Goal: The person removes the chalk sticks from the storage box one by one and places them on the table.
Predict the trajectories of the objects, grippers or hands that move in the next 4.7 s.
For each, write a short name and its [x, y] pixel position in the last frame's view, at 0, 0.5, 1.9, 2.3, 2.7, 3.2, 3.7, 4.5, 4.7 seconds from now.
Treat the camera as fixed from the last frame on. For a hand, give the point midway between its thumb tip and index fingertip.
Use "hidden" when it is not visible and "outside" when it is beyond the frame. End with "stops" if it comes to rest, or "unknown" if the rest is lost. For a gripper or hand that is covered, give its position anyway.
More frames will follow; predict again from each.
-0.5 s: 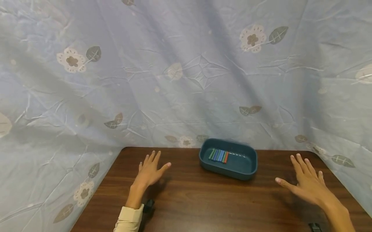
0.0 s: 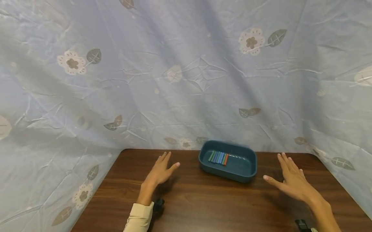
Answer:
left hand: [174, 157] [184, 154] [197, 151] [200, 152] stops
right hand: [271, 164] [261, 162] [245, 157] [240, 157] [236, 156] [234, 154] [232, 149] [228, 150] [227, 151]

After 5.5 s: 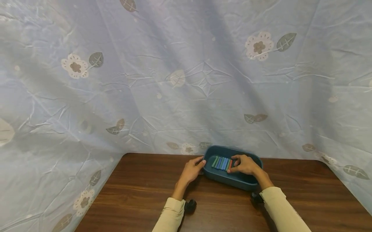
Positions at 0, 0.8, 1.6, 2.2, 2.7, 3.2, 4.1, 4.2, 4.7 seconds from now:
orange chalk stick: [230, 166] [230, 166] [229, 164] [224, 162] [218, 175] [216, 188] [215, 198] [215, 199] [216, 202]
right hand: [229, 164] [228, 165] [228, 163] [223, 160] [217, 173] [215, 185] [213, 196] [213, 197] [214, 201]

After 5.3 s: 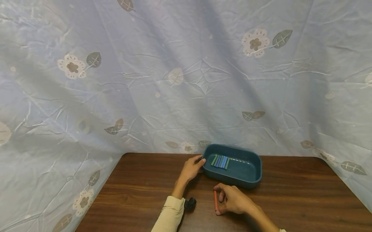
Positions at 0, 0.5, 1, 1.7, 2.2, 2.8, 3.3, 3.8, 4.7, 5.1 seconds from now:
right hand: [214, 200] [214, 200] [212, 198] [214, 184] [216, 172] [222, 161] [224, 156] [225, 157] [223, 159] [224, 160]

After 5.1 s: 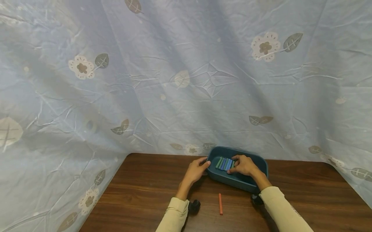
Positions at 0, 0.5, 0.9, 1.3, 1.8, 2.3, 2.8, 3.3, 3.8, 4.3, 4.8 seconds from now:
green chalk stick: [232, 165] [233, 166] [233, 166] [232, 165] [229, 161] [226, 163] [223, 168] [223, 175] [224, 185] [225, 192] [224, 198]
right hand: [229, 165] [230, 166] [231, 165] [230, 164] [226, 161] [223, 162] [220, 167] [221, 173] [222, 182] [222, 190] [221, 196]

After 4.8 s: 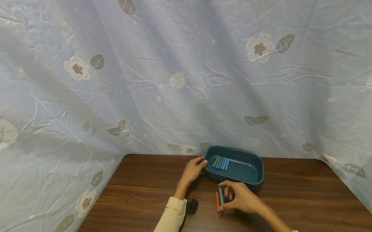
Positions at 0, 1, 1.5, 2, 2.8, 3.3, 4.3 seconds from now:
right hand: [218, 195] [217, 200] [217, 201] [217, 199] [222, 180] [226, 169] [224, 161]

